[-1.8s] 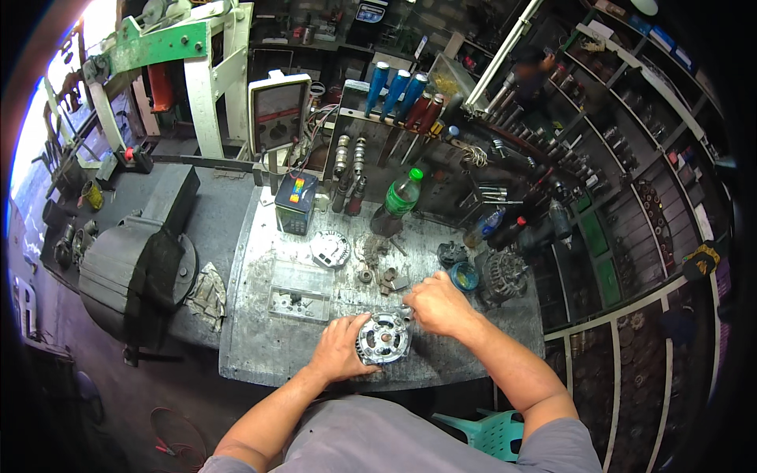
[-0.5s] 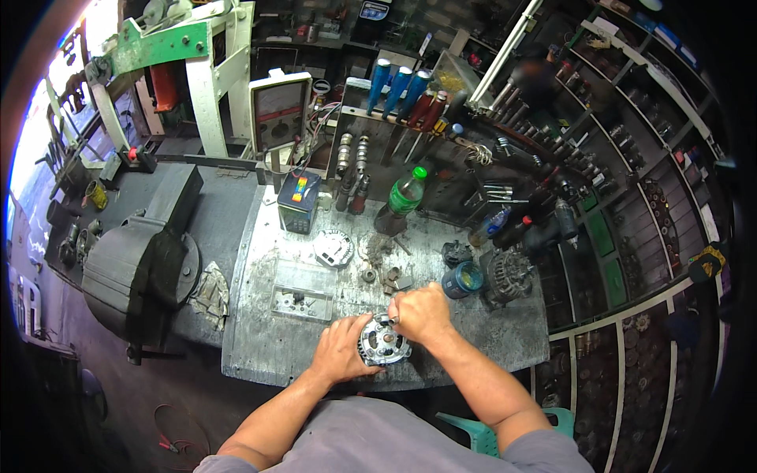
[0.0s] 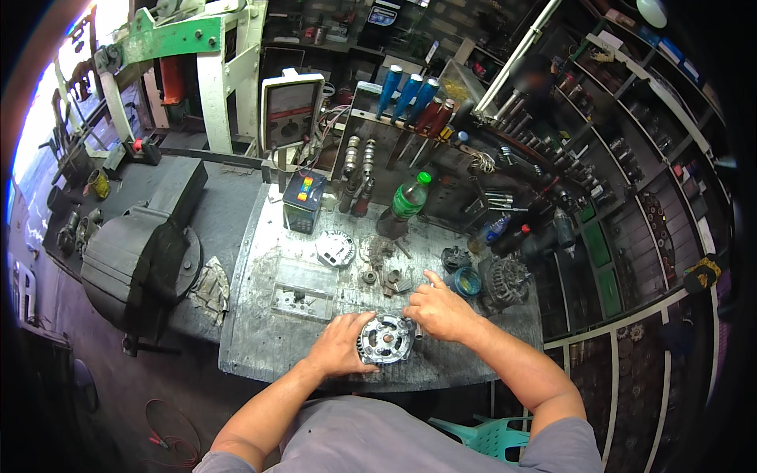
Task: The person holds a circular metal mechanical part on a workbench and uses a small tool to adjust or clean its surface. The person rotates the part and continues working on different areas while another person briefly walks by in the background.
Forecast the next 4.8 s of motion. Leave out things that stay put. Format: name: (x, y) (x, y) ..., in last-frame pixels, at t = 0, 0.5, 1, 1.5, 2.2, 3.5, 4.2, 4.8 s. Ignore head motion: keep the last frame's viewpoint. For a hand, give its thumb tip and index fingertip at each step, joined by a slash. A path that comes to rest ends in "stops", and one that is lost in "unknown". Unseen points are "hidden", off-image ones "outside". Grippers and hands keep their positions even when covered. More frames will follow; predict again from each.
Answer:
small metal socket wrench: (415, 322) (413, 326) (415, 333) (414, 336) (404, 356) (413, 318) stops
left hand: (375, 369)/(373, 312) (373, 370)/(371, 313) (371, 370)/(372, 313) (371, 371)/(371, 313) (354, 355)/(361, 301) (371, 352)/(376, 313) (393, 347)/(374, 302) (383, 357)/(355, 305)
right hand: (421, 316)/(412, 316) (415, 321)/(417, 319) (410, 328)/(413, 321) (404, 328)/(412, 320) (414, 338)/(418, 336) (413, 315)/(419, 320) (406, 325)/(406, 320) (401, 327)/(398, 322)

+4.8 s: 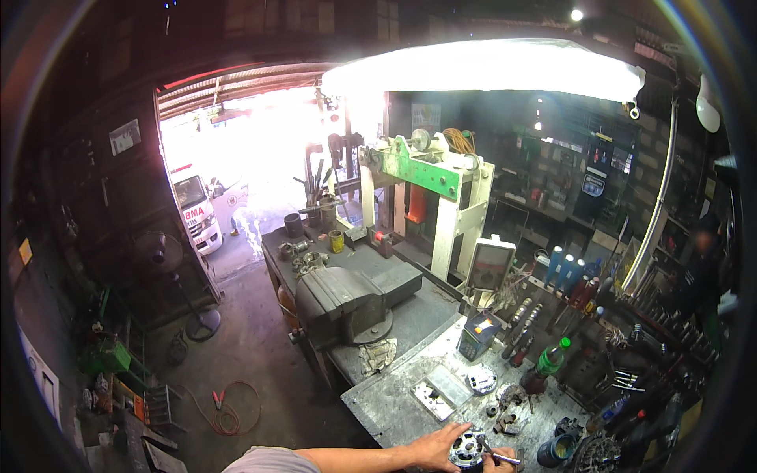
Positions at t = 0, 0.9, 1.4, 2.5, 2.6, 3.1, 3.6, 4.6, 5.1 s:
right hand: (486, 458)/(487, 454) (484, 466)/(487, 461) (482, 462)/(486, 459) (489, 471)/(492, 458) (496, 470)/(499, 458) (492, 464)/(496, 465) outside/(499, 471) (494, 469)/(497, 472) (488, 465)/(495, 466)

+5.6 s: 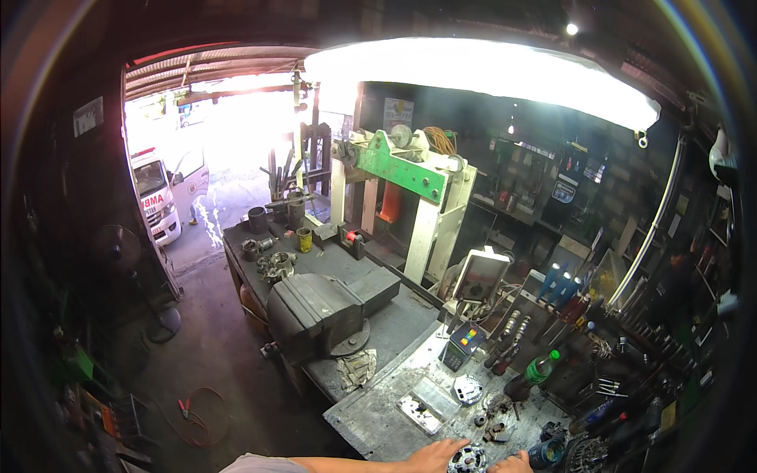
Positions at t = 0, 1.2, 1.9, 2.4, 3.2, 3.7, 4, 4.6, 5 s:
small metal socket wrench: hidden hidden hidden hidden outside outside outside (505, 471) outside
right hand: outside outside outside outside outside outside outside (509, 472)/(507, 469) (493, 466)/(491, 466)

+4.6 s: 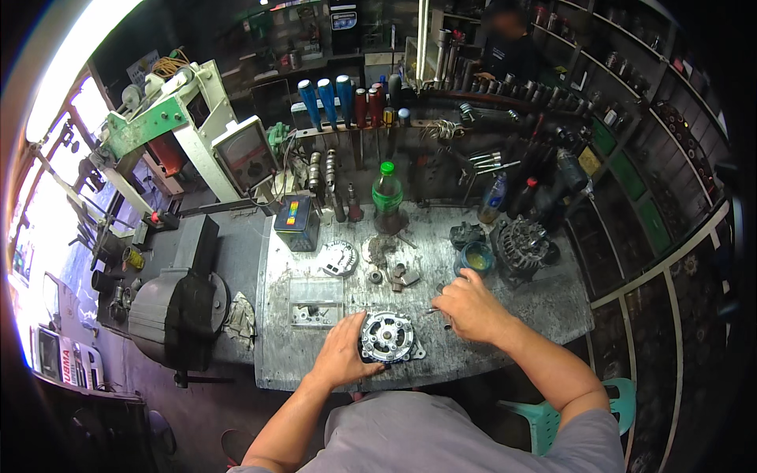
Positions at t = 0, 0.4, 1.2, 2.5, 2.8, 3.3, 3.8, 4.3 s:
round silver alternator with slotted housing: (388, 337) (388, 337) (391, 337) (398, 337) (397, 335) (395, 335) (402, 328) (402, 328)
small metal socket wrench: (440, 316) (424, 334) (419, 313) (430, 322) (434, 298) (433, 332) (432, 308) (430, 296)
left hand: (382, 368)/(362, 310) (383, 366)/(368, 311) (386, 364)/(370, 310) (394, 364)/(375, 311) (393, 363)/(374, 310) (391, 362)/(373, 311) (398, 355)/(380, 302) (398, 353)/(381, 301)
right hand: (445, 315)/(440, 313) (423, 319)/(422, 320) (421, 322)/(426, 318) (435, 320)/(437, 313) (431, 313)/(443, 320) (429, 318)/(431, 314) (433, 313)/(442, 305) (430, 308)/(440, 303)

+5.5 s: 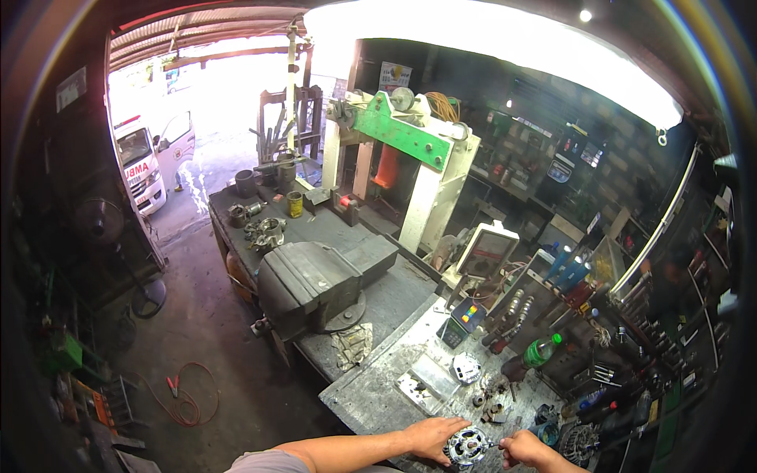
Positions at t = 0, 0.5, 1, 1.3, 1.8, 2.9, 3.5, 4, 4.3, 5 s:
small metal socket wrench: (504, 453) (496, 458) (501, 440) (502, 437) (490, 461) (492, 462) (504, 435) (496, 446) (499, 444) (487, 459)

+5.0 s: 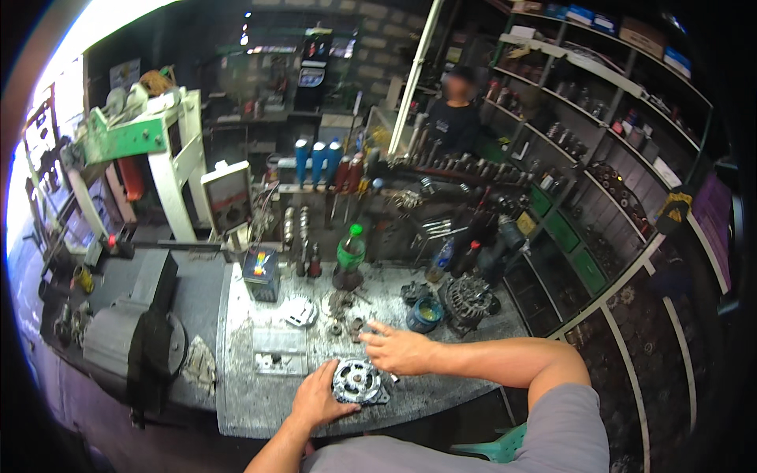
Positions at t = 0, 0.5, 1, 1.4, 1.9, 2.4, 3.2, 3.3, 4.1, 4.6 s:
round silver alternator with slotted housing: (357, 382) (356, 380) (355, 382) (353, 382) (348, 381) (341, 383) (322, 380) stops
small metal socket wrench: (392, 374) (365, 354) (365, 348) (362, 346) (345, 333) hidden hidden hidden hidden hidden
left hand: (357, 407)/(333, 359) (356, 406)/(332, 359) (357, 407)/(331, 360) (351, 406)/(328, 359) (346, 407)/(324, 357) (336, 408)/(322, 354) (320, 404)/(322, 374) (318, 402)/(316, 366) (322, 392)/(314, 353) (322, 387)/(316, 355)
right hand: (384, 364)/(383, 359) (370, 366)/(381, 361) (361, 350)/(365, 344) (373, 362)/(356, 353) (370, 370)/(362, 356) (358, 375)/(361, 367) (338, 373)/(347, 371) (335, 371)/(345, 370) (336, 368)/(342, 364) (334, 366)/(340, 363)

